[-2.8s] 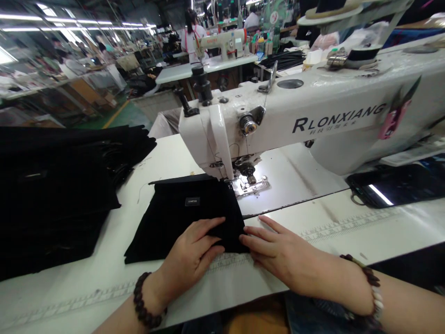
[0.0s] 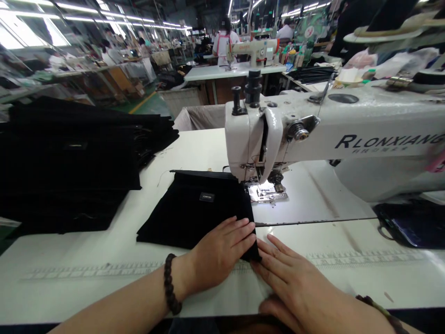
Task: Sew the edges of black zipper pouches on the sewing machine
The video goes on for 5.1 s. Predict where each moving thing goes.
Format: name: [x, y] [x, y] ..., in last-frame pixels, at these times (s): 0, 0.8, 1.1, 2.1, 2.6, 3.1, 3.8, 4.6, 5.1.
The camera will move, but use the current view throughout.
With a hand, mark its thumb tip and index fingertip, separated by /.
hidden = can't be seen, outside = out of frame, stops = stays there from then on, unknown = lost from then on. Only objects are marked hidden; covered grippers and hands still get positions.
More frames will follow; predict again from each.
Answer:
black zipper pouch: [202, 211] [202, 196] [203, 196] [202, 197] [204, 186] [203, 174] [204, 170] [189, 231] [228, 274]
left hand: [240, 248]/[256, 240] [243, 229]/[252, 222] [241, 231]/[251, 229] [242, 232]/[250, 232] [237, 218]/[246, 220] [238, 198]/[244, 201] [241, 187]/[245, 187] [220, 202]/[229, 187] [229, 228]/[233, 202]
right hand: [257, 304]/[248, 267] [255, 271]/[249, 246] [259, 272]/[253, 253] [262, 244]/[256, 242] [262, 235]/[251, 221] [256, 216]/[250, 208] [255, 215]/[251, 209] [254, 215]/[251, 211] [260, 216]/[249, 208]

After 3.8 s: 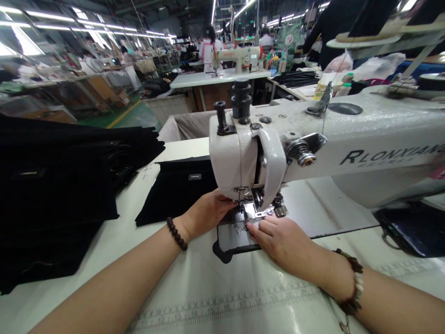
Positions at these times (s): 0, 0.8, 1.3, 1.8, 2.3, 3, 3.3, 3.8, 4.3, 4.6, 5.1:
black zipper pouch: [193, 189] [179, 264] [229, 315] [229, 321] outside outside outside outside outside [211, 294] [207, 235]
left hand: [236, 206]/[241, 204] [214, 223]/[223, 204] [226, 255]/[228, 223] outside outside outside outside outside outside outside [250, 311]/[260, 298]
right hand: [254, 236]/[249, 228] [253, 236]/[250, 230] [260, 236]/[247, 226] outside outside outside outside unknown

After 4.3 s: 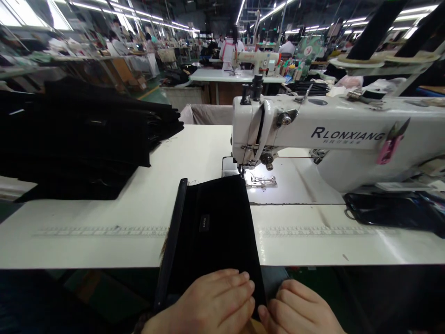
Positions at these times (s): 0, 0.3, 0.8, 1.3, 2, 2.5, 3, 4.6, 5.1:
black zipper pouch: [216, 236] [214, 213] [215, 184] [215, 167] [215, 152] [215, 151] [196, 205] [201, 215] [202, 200]
left hand: [246, 314]/[257, 303] [244, 272]/[253, 265] [239, 220]/[246, 223] [233, 197]/[240, 199] [232, 177]/[237, 179] [233, 173]/[236, 175] [229, 243]/[236, 232] [240, 245]/[247, 241] [241, 226]/[244, 220]

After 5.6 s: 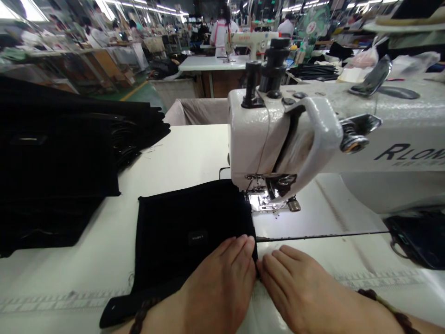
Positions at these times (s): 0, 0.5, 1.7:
black zipper pouch: [195, 235] [198, 204] [201, 191]
left hand: [251, 279]/[254, 259] [239, 234]/[248, 223] [231, 221]/[244, 211]
right hand: [270, 285]/[264, 282] [259, 234]/[257, 234] [255, 227]/[253, 211]

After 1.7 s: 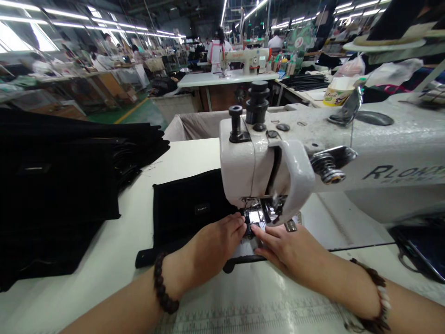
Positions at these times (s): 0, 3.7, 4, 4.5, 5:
black zipper pouch: [38, 192] [72, 193] [72, 192] outside hidden
left hand: [232, 239]/[245, 227] outside outside unknown

